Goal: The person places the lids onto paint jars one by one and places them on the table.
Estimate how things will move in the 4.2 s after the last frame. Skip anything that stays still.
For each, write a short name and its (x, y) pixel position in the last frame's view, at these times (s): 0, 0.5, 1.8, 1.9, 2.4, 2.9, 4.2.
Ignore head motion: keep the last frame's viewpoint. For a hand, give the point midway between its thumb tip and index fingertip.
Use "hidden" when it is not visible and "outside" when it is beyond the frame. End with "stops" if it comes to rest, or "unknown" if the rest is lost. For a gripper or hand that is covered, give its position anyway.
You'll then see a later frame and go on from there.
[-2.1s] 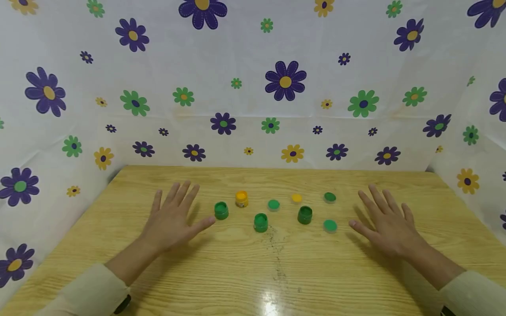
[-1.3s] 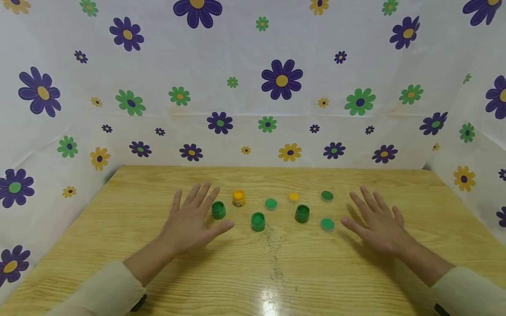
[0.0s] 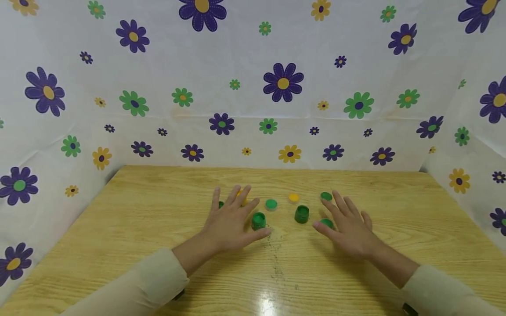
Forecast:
green paint jar: (259, 220) (259, 220) (259, 220) (260, 221) (263, 222) (266, 230) (279, 234)
light green lid: (327, 223) (327, 223) (327, 224) (327, 224) (327, 223) (322, 221) (294, 226)
left hand: (256, 210) (256, 213) (252, 220) (253, 220) (254, 224) (256, 230) (270, 235)

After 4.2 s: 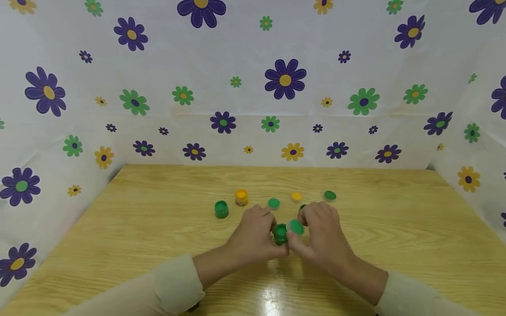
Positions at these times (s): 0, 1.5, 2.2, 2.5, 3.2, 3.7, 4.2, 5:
green paint jar: (281, 234) (283, 247) stops
light green lid: (296, 227) (287, 240) stops
left hand: (272, 235) (274, 244) stops
right hand: (286, 226) (278, 237) stops

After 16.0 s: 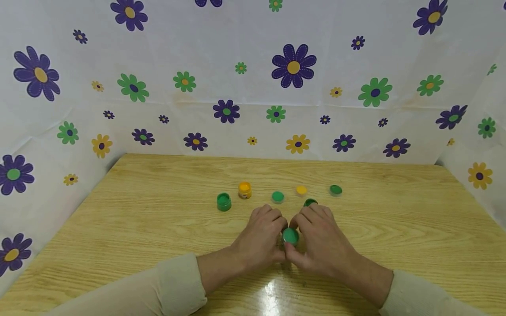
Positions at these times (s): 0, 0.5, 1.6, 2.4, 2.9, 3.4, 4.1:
green paint jar: (287, 241) (287, 240) (303, 243) (323, 234) (335, 228) (348, 222) (359, 215)
light green lid: (291, 235) (290, 235) (304, 238) (324, 230) (338, 224) (351, 218) (362, 210)
left hand: (279, 239) (278, 239) (257, 231) (245, 224) (258, 220) (272, 214) (286, 210)
right hand: (281, 232) (281, 231) (293, 237) (311, 227) (324, 221) (335, 217) (346, 210)

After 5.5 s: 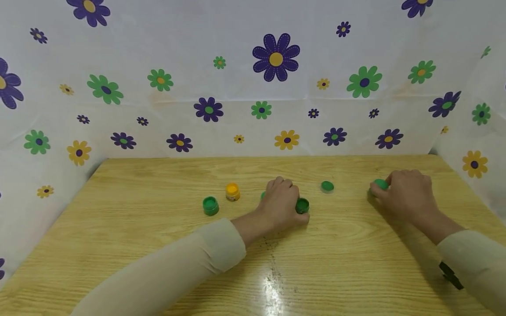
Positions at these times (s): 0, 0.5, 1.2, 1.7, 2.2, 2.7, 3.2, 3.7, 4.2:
dark green paint jar: (302, 206) (300, 208) (275, 218) (260, 231) (261, 252) (264, 251) stops
dark green lid: (327, 186) (327, 186) (327, 186) (326, 186) (327, 186) (319, 190) (310, 199) (294, 217) (281, 230)
left hand: (290, 207) (287, 212) (265, 217) (251, 229) (252, 250) (254, 249) stops
right hand: (365, 190) (365, 179) (333, 182) (317, 183) (315, 187) (305, 191) (297, 200) (283, 217) (270, 228)

